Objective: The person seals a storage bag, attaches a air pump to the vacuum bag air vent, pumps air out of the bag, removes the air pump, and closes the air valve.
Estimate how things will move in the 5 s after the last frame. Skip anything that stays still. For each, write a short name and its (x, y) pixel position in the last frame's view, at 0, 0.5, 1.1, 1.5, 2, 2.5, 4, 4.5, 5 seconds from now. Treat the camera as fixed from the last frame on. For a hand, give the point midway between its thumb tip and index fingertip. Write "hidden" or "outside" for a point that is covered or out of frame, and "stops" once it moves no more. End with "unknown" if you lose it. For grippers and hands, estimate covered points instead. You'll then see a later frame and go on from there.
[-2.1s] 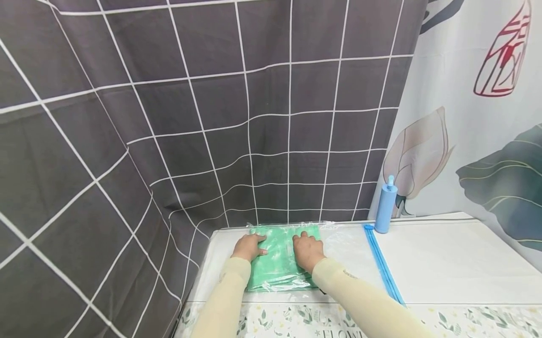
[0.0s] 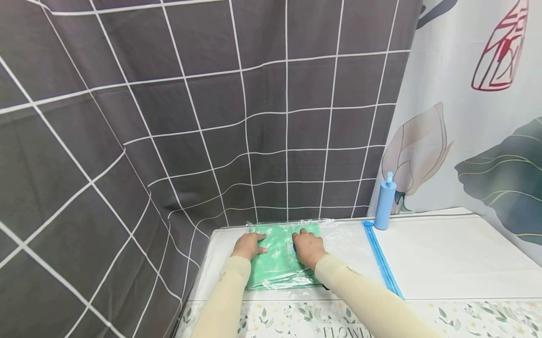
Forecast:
light blue hand air pump: (384, 204) (384, 204) (384, 204) (384, 204) (384, 204) (384, 204) (386, 204) (385, 205) (364, 196)
round blue valve cap: (296, 246) (310, 235) (345, 235) (372, 236) (391, 249) stops
right hand: (301, 246) (312, 236) (349, 238) (377, 239) (397, 252) (398, 254) (398, 190) (397, 190) (372, 181)

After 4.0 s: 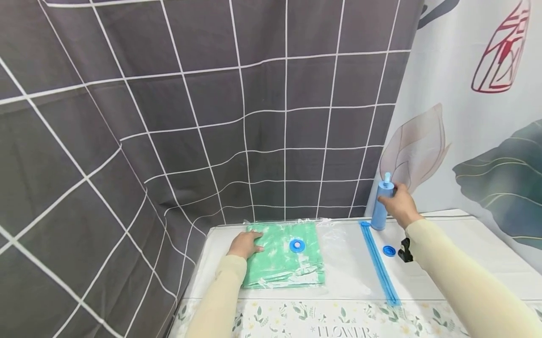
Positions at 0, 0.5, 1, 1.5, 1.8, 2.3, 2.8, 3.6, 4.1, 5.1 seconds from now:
light blue hand air pump: (383, 205) (382, 205) (361, 196) (310, 214) (300, 219) (306, 218) (302, 216) (299, 223) stops
left hand: (266, 243) (266, 243) (266, 243) (266, 243) (266, 243) (267, 242) (267, 242) (266, 242) (267, 242) (306, 227)
right hand: (395, 191) (394, 190) (369, 181) (317, 196) (306, 202) (310, 202) (308, 202) (301, 210) stops

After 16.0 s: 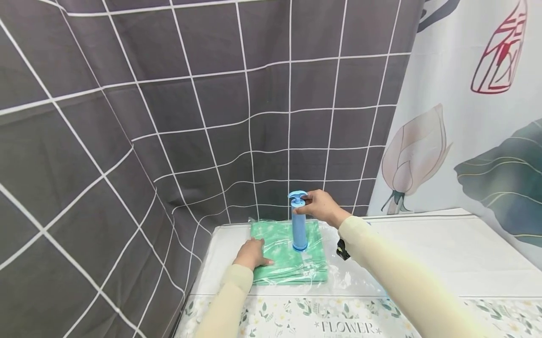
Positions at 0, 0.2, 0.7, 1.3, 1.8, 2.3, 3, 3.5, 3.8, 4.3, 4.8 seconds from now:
left hand: (270, 253) (271, 255) (293, 235) (307, 223) (308, 226) (309, 232) stops
right hand: (300, 211) (300, 210) (301, 209) (301, 212) (302, 209) (301, 212) (302, 209) (302, 205) (298, 197) (298, 185) (299, 156)

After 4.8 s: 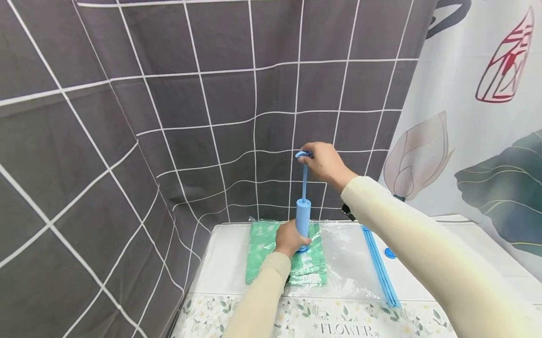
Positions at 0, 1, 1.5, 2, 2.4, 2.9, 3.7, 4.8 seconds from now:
right hand: (304, 157) (302, 159) (301, 191) (302, 187) (304, 160) (308, 142) (304, 173) (303, 176)

